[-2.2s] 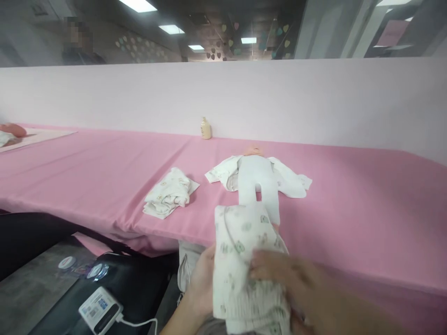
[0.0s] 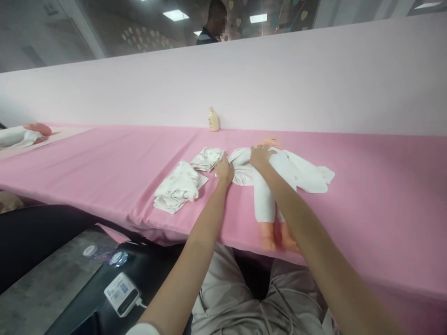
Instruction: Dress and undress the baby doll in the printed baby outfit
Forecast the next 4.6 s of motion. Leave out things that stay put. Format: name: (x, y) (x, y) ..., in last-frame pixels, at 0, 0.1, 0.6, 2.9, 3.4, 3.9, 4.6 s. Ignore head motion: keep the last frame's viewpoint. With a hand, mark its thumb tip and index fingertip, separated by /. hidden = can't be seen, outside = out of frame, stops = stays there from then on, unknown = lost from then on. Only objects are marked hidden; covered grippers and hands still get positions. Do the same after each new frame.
baby doll: (274, 177) (274, 176) (281, 174) (236, 151) stops
green-print baby shirt: (293, 171) (296, 173) (304, 175) (280, 175) (271, 247) (345, 313) (274, 297)
left hand: (229, 164)/(227, 156) (225, 165)/(224, 157) (262, 166)/(265, 165) (252, 159)/(255, 151) outside (269, 276)/(252, 280) (242, 267)/(245, 276)
right hand: (254, 157)/(254, 149) (258, 155)/(259, 145) (267, 152)/(270, 143) (311, 167)/(314, 169) unknown

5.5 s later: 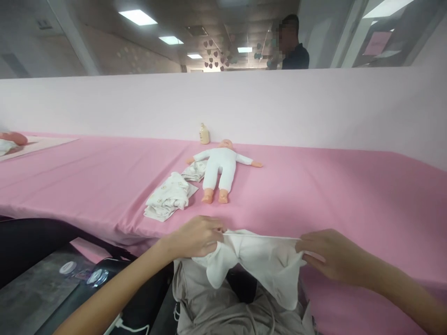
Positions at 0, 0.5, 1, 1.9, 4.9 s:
green-print baby shirt: (255, 259) (297, 309) (299, 268) (265, 274) (263, 291)
left hand: (217, 243)/(222, 248) (212, 309)/(180, 301) (257, 249)/(239, 247) (267, 252)/(258, 267) (252, 324)/(264, 324)

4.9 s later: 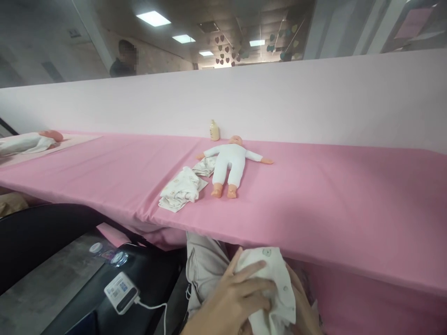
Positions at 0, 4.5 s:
green-print baby shirt: (269, 284) (205, 163)
left hand: (257, 314)/(270, 316) (96, 301)/(74, 314)

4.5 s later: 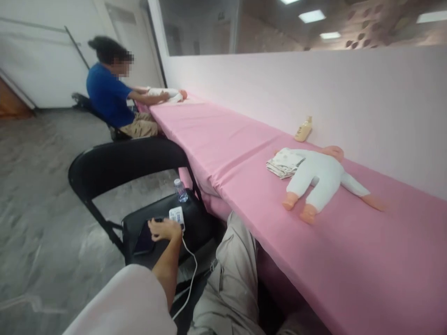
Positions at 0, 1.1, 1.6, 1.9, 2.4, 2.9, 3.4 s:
left hand: (168, 218)/(156, 216) (163, 232)/(155, 224) (349, 303)/(370, 282) unknown

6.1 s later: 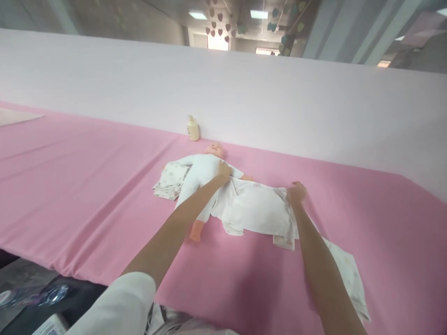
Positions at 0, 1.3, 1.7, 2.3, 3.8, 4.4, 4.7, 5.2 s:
baby doll: (203, 175) (236, 161) (260, 192) (257, 198) (262, 201) (261, 205) stops
yellow-print baby shirt: (257, 208) (229, 210) (229, 210) (229, 210) (225, 202) (224, 211) (225, 208) (226, 205)
right hand: (291, 187)/(289, 182) (246, 178)/(250, 170) (272, 204)/(273, 199) (269, 205)/(269, 192) (233, 180)/(233, 177) (234, 189)/(232, 180) (256, 200)/(267, 190) (270, 205)/(272, 207)

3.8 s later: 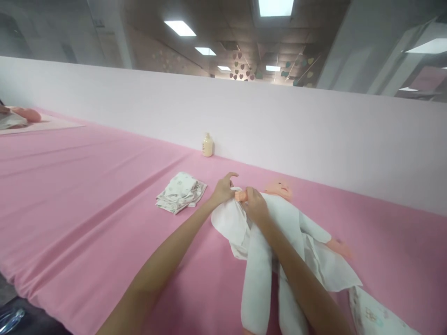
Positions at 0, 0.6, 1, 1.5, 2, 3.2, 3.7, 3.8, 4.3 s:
baby doll: (279, 228) (279, 234) (278, 232) (276, 233) (272, 234) (259, 245) (261, 244) (260, 245) (258, 242)
yellow-print baby shirt: (234, 223) (233, 235) (234, 232) (235, 227) (233, 219) (220, 211) (241, 212) stops
left hand: (233, 192)/(238, 179) (243, 200)/(253, 189) unknown
right hand: (244, 198)/(245, 195) (245, 209)/(243, 199) (272, 226)/(286, 216) (291, 235)/(292, 238) (285, 239)/(287, 234) (271, 244)/(272, 237) (286, 243)/(278, 238) (286, 245)/(280, 236) (285, 219)/(288, 215)

